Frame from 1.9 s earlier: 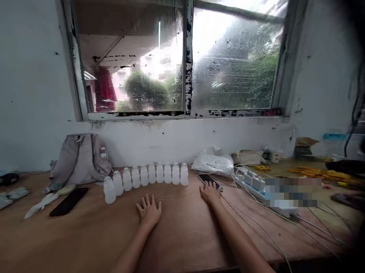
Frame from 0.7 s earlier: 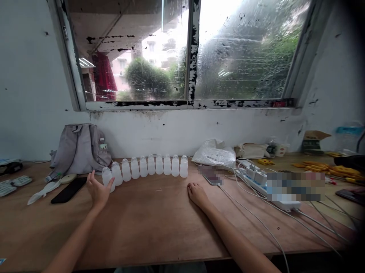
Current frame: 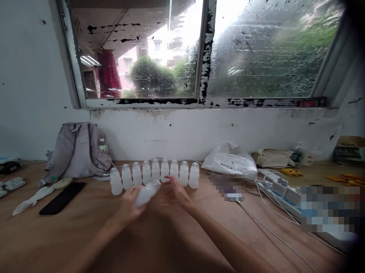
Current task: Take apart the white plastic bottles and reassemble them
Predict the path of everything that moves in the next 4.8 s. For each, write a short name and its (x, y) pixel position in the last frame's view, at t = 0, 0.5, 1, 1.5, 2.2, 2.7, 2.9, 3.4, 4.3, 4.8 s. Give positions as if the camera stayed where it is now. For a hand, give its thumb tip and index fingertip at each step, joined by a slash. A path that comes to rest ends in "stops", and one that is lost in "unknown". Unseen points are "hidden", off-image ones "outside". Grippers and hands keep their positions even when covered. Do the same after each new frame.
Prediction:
white plastic bottle body: (145, 195) (162, 209) (154, 214) (157, 206) (157, 217) (146, 204) (149, 207) (148, 202) (104, 193) (104, 193)
clear plastic bottle cap: (156, 184) (171, 190) (180, 179) (193, 196) stops
white screw collar ring: (153, 187) (169, 193) (165, 196) (160, 188) (164, 195) (155, 186) (160, 190) (167, 183) (165, 201) (158, 201)
clear silicone bottle nipple: hidden hidden (169, 190) (161, 182) (167, 185) (158, 181) (163, 185) (169, 178) (166, 196) (166, 196)
left hand: (145, 201)/(144, 188) (169, 208)/(171, 204) (155, 200)/(168, 210) (157, 197)/(165, 196) (157, 206)/(165, 217) (147, 194)/(155, 203) (149, 193)/(161, 206) (149, 199)/(154, 196) (118, 196)/(106, 186) (165, 206)/(164, 199)
right hand: (171, 179)/(164, 179) (168, 180)/(175, 189) (177, 169)/(177, 179) (178, 184)/(180, 184) (157, 189)/(158, 195) (164, 178)/(165, 184) (162, 179)/(167, 186) (170, 177)/(170, 179) (163, 200)/(166, 195) (161, 198)/(162, 199)

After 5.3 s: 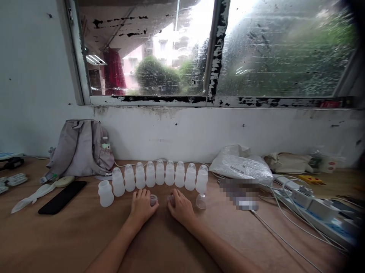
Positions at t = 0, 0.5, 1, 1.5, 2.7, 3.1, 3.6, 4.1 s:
white plastic bottle body: (118, 184) (118, 184) (118, 184) (118, 184) (119, 181) (158, 207) (174, 213) (180, 229)
clear plastic bottle cap: (116, 171) (116, 171) (116, 171) (116, 171) (117, 168) (157, 186) (181, 195) (189, 201)
white screw collar ring: (153, 200) (146, 199) (145, 199) (145, 198) (142, 199) stops
white screw collar ring: (117, 175) (117, 175) (117, 175) (117, 175) hidden (157, 191) (178, 201) (186, 208)
left hand: (156, 201)/(153, 198) (151, 198)/(144, 191) (146, 197)/(146, 188) (146, 197)/(146, 189) (120, 168)/(115, 164) (158, 189)/(159, 178) (180, 227)/(177, 202) (186, 236)/(189, 217)
right hand: (171, 200)/(170, 196) (174, 201)/(171, 194) (174, 200)/(170, 194) (182, 199)/(178, 197) (195, 204)/(189, 203) (194, 202)/(189, 202) (192, 201)/(185, 196) (191, 198)/(185, 200)

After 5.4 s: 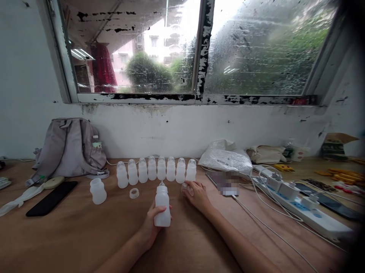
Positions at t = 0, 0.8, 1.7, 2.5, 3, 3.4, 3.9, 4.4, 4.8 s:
white plastic bottle body: (162, 209) (172, 225) (165, 218) (166, 221) (168, 220) (167, 209) (154, 198) (110, 181) (111, 184)
white screw collar ring: (162, 190) (179, 202) (172, 196) (176, 200) (179, 194) (179, 194) (179, 194) (174, 203) (172, 206)
clear silicone bottle nipple: (162, 184) (183, 195) (176, 190) (180, 195) (183, 189) (183, 190) (184, 190) (178, 199) (177, 202)
left hand: (165, 207)/(168, 202) (177, 217)/(180, 220) (170, 208)/(175, 210) (171, 212)/(178, 212) (170, 206)/(176, 211) (171, 213)/(168, 197) (154, 193)/(152, 183) (113, 173)/(108, 170) (114, 177)/(108, 173)
right hand: (185, 190)/(184, 183) (174, 195)/(172, 200) (178, 196)/(173, 195) (182, 191)/(179, 192) (185, 188)/(181, 184) (185, 187)/(182, 184) (185, 188)/(182, 186) (179, 195)/(176, 194) (177, 198)/(174, 198)

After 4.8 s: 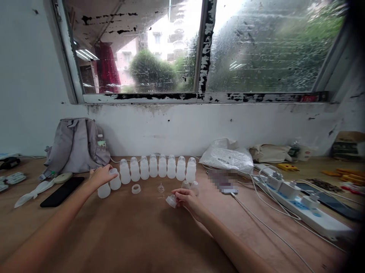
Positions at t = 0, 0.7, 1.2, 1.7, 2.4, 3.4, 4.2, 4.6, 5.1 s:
white plastic bottle body: (125, 174) (125, 174) (125, 174) (125, 174) (125, 174) (125, 174) (126, 174) (127, 170) (161, 193)
clear plastic bottle cap: (123, 162) (123, 162) (123, 162) (123, 162) (123, 162) (123, 162) (124, 163) (125, 160) (167, 187)
white screw collar ring: (171, 201) (168, 200) (167, 204) (165, 205) (152, 189) (138, 187) stops
white screw collar ring: (124, 166) (124, 166) (124, 166) (124, 166) (124, 166) (124, 166) (125, 164) (125, 163) (165, 190)
clear silicone bottle nipple: (175, 197) (172, 198) (170, 202) (168, 205) (170, 196) (166, 188) stops
left hand: (117, 173)/(112, 169) (171, 204)/(169, 195) (169, 212)/(170, 200) (169, 212)/(170, 201) (153, 193)/(154, 184) (139, 189)/(136, 186) (128, 166)/(126, 160) (129, 163)/(124, 154) (167, 195)/(161, 178)
right hand: (176, 194)/(173, 193) (172, 193)/(173, 196) (168, 201)/(171, 203) (170, 204)/(169, 205) (174, 199)/(171, 196) (169, 189)/(168, 184) (181, 191)/(177, 185) (182, 191)/(181, 184) (178, 188)/(173, 182)

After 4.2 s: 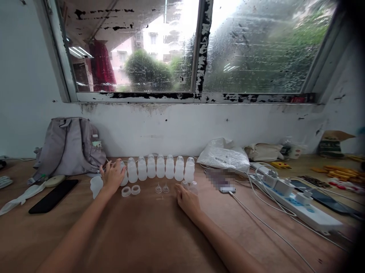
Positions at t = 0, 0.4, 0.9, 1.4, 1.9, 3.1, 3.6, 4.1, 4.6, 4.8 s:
white plastic bottle body: (123, 175) (125, 172) (161, 194) (167, 204) (168, 205) (159, 222) (151, 208) (150, 205) (153, 201) (154, 199)
clear plastic bottle cap: (121, 164) (122, 161) (166, 189) (171, 198) (175, 201) (176, 202) (181, 184) (177, 191) (176, 188) (178, 187)
white screw collar ring: (122, 165) (123, 164) (165, 191) hidden hidden (173, 206) (158, 190) (152, 187) (150, 185) (152, 184)
clear silicone bottle nipple: hidden hidden hidden hidden hidden hidden (159, 183) (152, 181) (149, 180) (152, 178)
left hand: (125, 167)/(122, 161) (127, 164)/(121, 154) (166, 197)/(160, 179) (175, 210)/(170, 195) (177, 213)/(173, 202) (172, 203)/(174, 214) (154, 187)/(163, 195) (150, 183)/(158, 189) (150, 185)/(155, 187) (156, 188)/(155, 184)
right hand: (180, 191)/(176, 186) (181, 191)/(180, 184) (178, 188)/(173, 182) (171, 194)/(171, 196) (177, 190)/(176, 201) (179, 189)/(180, 204) (186, 180)/(185, 181) (174, 192)/(172, 185) (175, 190)/(175, 183) (178, 189)/(177, 181)

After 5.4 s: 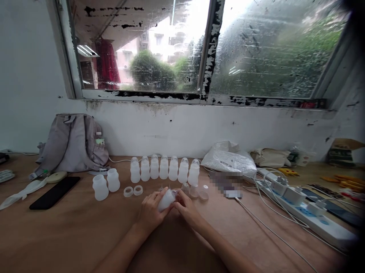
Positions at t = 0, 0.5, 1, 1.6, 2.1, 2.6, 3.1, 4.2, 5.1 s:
white plastic bottle body: (165, 202) (166, 205) (160, 216) (162, 216) (155, 200) (137, 178) (125, 177) stops
white screw collar ring: (172, 196) (174, 201) (170, 196) (176, 194) (176, 200) (177, 206) (176, 207) (167, 209) (147, 190)
clear silicone bottle nipple: (175, 193) (178, 198) (174, 190) (180, 190) (181, 197) (179, 202) (179, 202) (170, 207) hidden
left hand: (171, 205)/(168, 188) (176, 210)/(173, 199) (162, 195)/(174, 206) (165, 197)/(174, 210) (157, 201)/(154, 183) (138, 178)/(137, 164) (127, 175)/(126, 166) (172, 215)/(174, 203) (148, 191)/(151, 185)
right hand: (173, 200)/(171, 197) (171, 196)/(177, 202) (178, 198)/(175, 188) (185, 187)/(182, 186) (180, 193)/(177, 193) (177, 198)/(175, 199) (175, 203)/(173, 201) (172, 207)/(166, 207) (176, 187)/(172, 187)

